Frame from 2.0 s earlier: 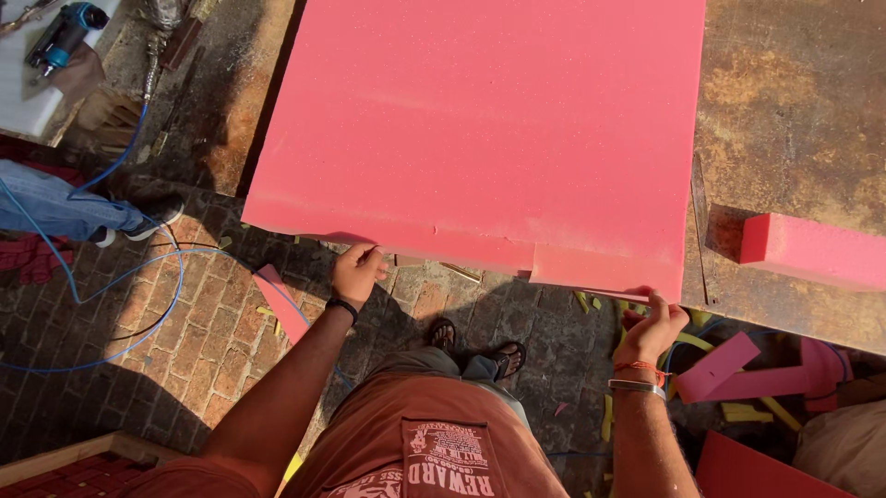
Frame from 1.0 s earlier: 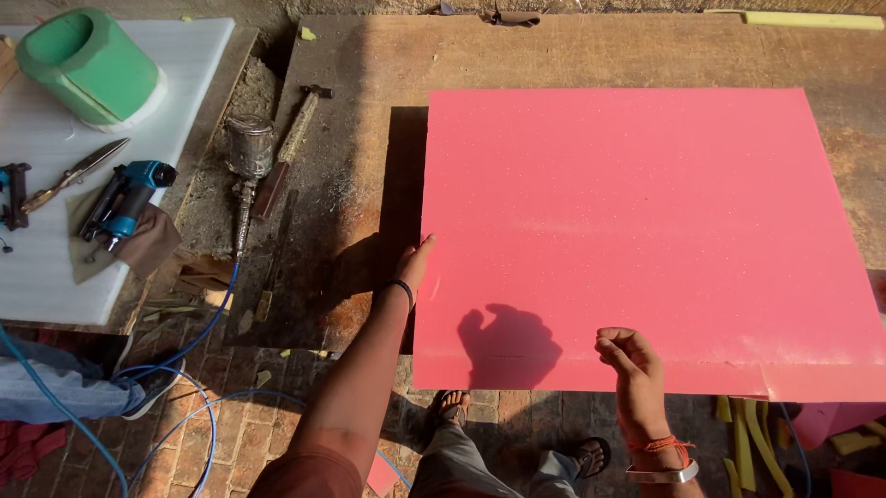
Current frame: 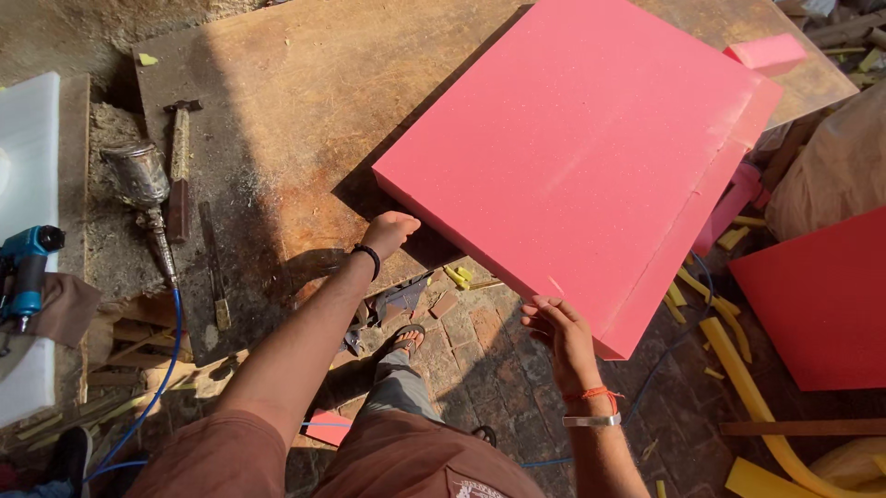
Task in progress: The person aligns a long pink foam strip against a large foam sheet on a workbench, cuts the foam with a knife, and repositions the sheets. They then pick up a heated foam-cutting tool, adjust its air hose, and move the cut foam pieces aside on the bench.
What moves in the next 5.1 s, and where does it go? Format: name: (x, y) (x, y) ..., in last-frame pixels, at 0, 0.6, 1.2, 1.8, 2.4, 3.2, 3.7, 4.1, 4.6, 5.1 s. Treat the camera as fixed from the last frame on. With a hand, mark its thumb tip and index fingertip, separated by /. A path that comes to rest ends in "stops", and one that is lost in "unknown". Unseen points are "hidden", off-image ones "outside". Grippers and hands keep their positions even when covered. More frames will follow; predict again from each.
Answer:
large pink foam sheet with glued edge strip: (588, 166) (590, 190) (588, 260) (615, 459) outside outside stops
left hand: (420, 219)/(417, 220) (398, 176)/(404, 189) (461, 273)/(465, 249) outside outside outside outside outside outside outside
right hand: (548, 301)/(536, 301) (509, 292)/(496, 299) (619, 441)/(600, 422) outside outside outside outside outside outside outside

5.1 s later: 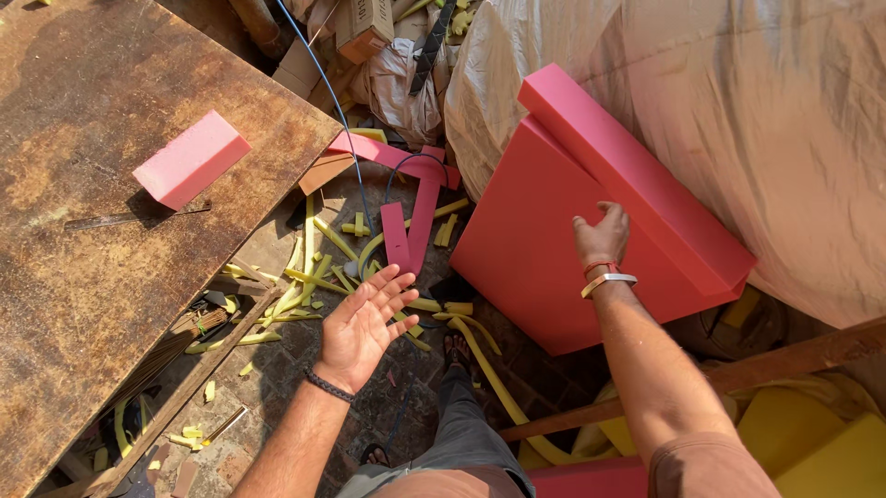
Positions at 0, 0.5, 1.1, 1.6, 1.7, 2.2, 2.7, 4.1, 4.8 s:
large plain pink foam sheet: (554, 249) (554, 249) (510, 307) (522, 276) (524, 277) (344, 346) (94, 458) outside outside
long pink foam strip: (637, 180) (598, 194) (549, 273) (345, 152) (292, 160) outside outside outside outside
left hand: (362, 286)/(397, 269) (438, 278)/(447, 272) (511, 262)/(536, 226) (372, 235)/(353, 233) (334, 250)/(318, 243) (101, 469)/(101, 466) outside outside outside
right hand: (578, 220)/(603, 208) (579, 227)/(627, 196) (504, 336)/(508, 309) (515, 310)/(532, 261) (523, 292)/(547, 235) (347, 369)/(319, 335) outside outside (87, 366)/(53, 335)

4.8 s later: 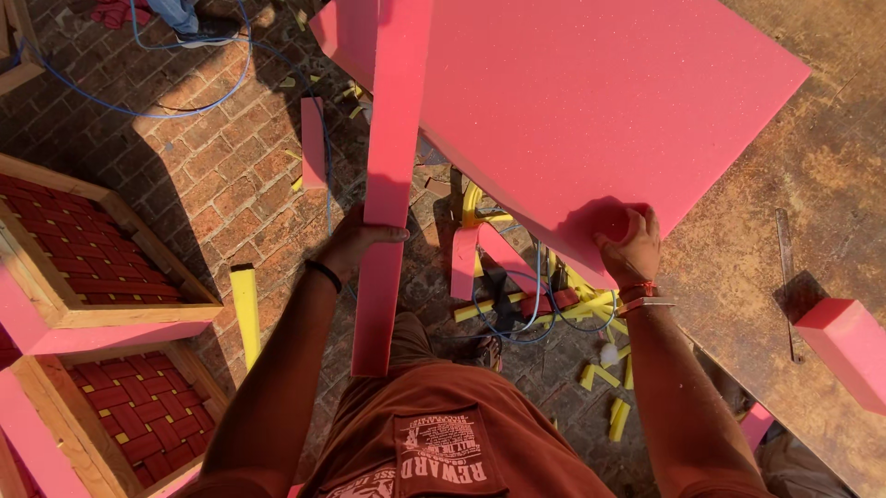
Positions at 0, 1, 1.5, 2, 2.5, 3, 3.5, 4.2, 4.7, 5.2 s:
large plain pink foam sheet: (581, 97) (563, 113) (564, 98) (563, 80) stops
long pink foam strip: (392, 152) (442, 68) (441, 43) (483, 88) (473, 113) (461, 112) (443, 115) (439, 108) stops
left hand: (404, 229)/(399, 212) (441, 127)/(429, 108) (426, 116)/(433, 98) (453, 138)/(471, 69) (424, 123)/(451, 65) (368, 39)/(366, 38) (358, 46)/(360, 51) (353, 29)/(360, 39) (358, 27)/(362, 29) (357, 26)/(361, 27)
right hand: (594, 236)/(630, 208) (524, 231)/(585, 204) (520, 232)/(588, 210) (531, 236)/(587, 215) (595, 224)/(605, 222) (599, 235)/(610, 236) (588, 239)/(595, 234) (584, 258)/(583, 261) (561, 228)/(575, 239) (574, 240)/(577, 241)

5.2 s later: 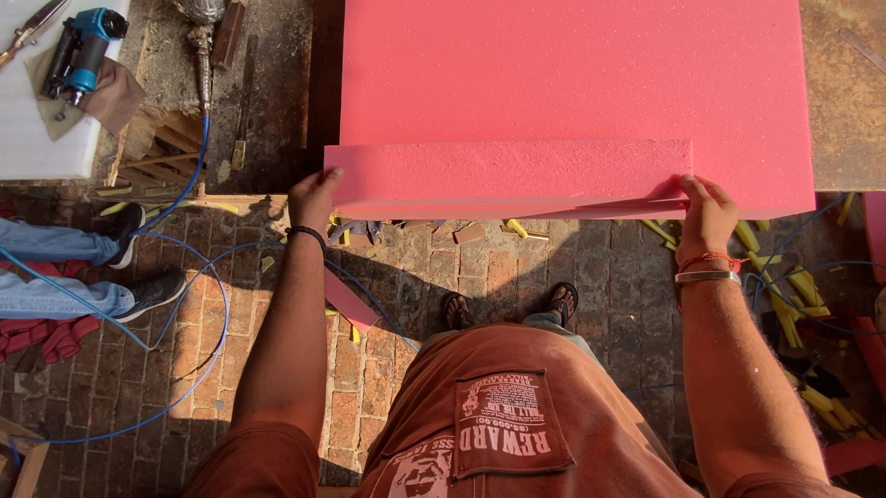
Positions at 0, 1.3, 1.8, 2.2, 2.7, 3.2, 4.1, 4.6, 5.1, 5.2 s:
long pink foam strip: (508, 177) (504, 168) (504, 168) (504, 168) (504, 168) (474, 184) (453, 171) (521, 172) stops
short pink foam block: hidden outside outside (851, 130) (778, 180) (746, 179) (750, 147) (734, 148) hidden hidden
left hand: (338, 170)/(337, 167) (702, 156)/(701, 146) (619, 167)/(616, 156) (606, 180)/(602, 167) (629, 193)/(632, 179) (612, 221)/(621, 146) (593, 203)/(565, 145) (397, 243)/(368, 225) (299, 243)/(284, 230) (274, 240)/(262, 228)
right hand: (689, 178)/(686, 176) outside outside/(882, 113) (727, 177)/(709, 189) (705, 207)/(688, 230) (774, 196)/(772, 191) (727, 147)/(739, 133) (464, 174)/(465, 168) (349, 122)/(350, 122) (318, 109)/(319, 109)

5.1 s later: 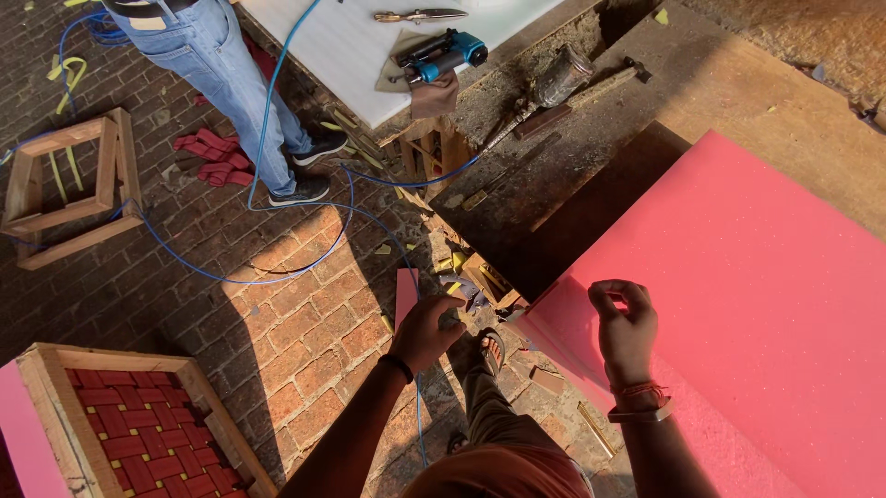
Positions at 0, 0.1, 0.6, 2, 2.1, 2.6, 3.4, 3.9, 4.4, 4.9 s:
glue-crusted metal spray gun: (547, 89) (547, 89) (547, 89) (565, 133) (566, 132) (577, 82) (668, 250) outside outside outside
dark blue air hose: (413, 184) (413, 184) (413, 184) (413, 184) (413, 184) (461, 188) (445, 335) (454, 417) outside outside
left hand: (462, 325)/(459, 302) (448, 304)/(445, 284) (323, 195)/(282, 188) (406, 160)/(409, 161) (407, 163)/(410, 164) (446, 178)/(454, 162) (425, 335)/(449, 328) (453, 389)/(449, 372) (512, 478)/(508, 451) outside/(543, 491)
right hand: (594, 291)/(594, 289) (577, 256)/(576, 255) (521, 191)/(522, 187) (514, 180)/(522, 193) (512, 180)/(519, 190) (506, 148)/(512, 139) (578, 267)/(627, 259) outside outside outside

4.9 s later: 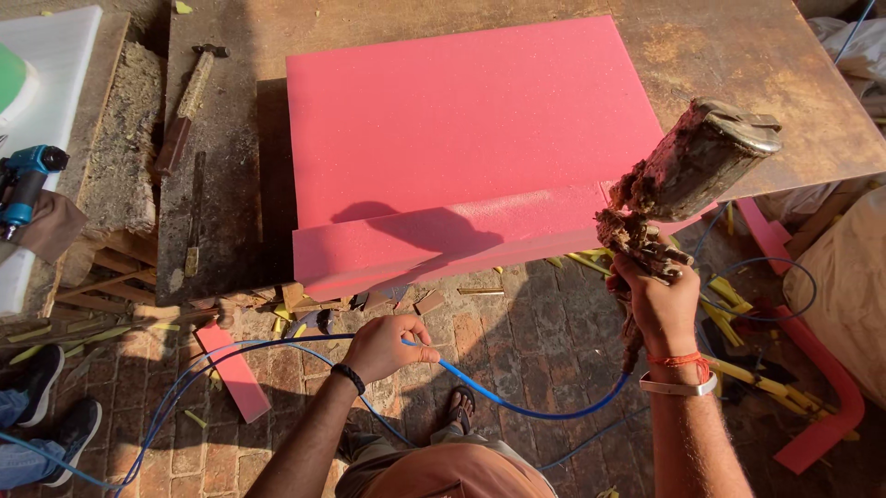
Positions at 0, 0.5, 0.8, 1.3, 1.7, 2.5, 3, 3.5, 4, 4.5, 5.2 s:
glue-crusted metal spray gun: (671, 191) (737, 219) (734, 235) (618, 248) (497, 255) (459, 239) (528, 240) (474, 242) (590, 262) (688, 271) (426, 253)
dark blue air hose: (450, 368) (468, 369) (465, 374) (393, 392) (329, 407) (298, 404) (345, 392) (341, 397) (383, 399) (423, 391) outside
left hand: (437, 360)/(421, 348) (461, 362)/(446, 348) (454, 367)/(439, 351) (379, 387)/(368, 363) (311, 401)/(307, 370) (279, 401)/(276, 372) (330, 387)/(326, 358) (326, 391)/(325, 356) (368, 397)/(364, 365) (410, 387)/(401, 353) (196, 340)/(237, 323)
right hand: (620, 254)/(623, 239) (674, 273)/(686, 250) (669, 293)/(681, 268) (569, 312)/(571, 297) (459, 332)/(460, 315) (419, 317)/(426, 301) (486, 318)/(492, 304) (444, 328)/(448, 307) (536, 339)/(548, 310) (625, 325)/(643, 288) (415, 305)/(415, 280)

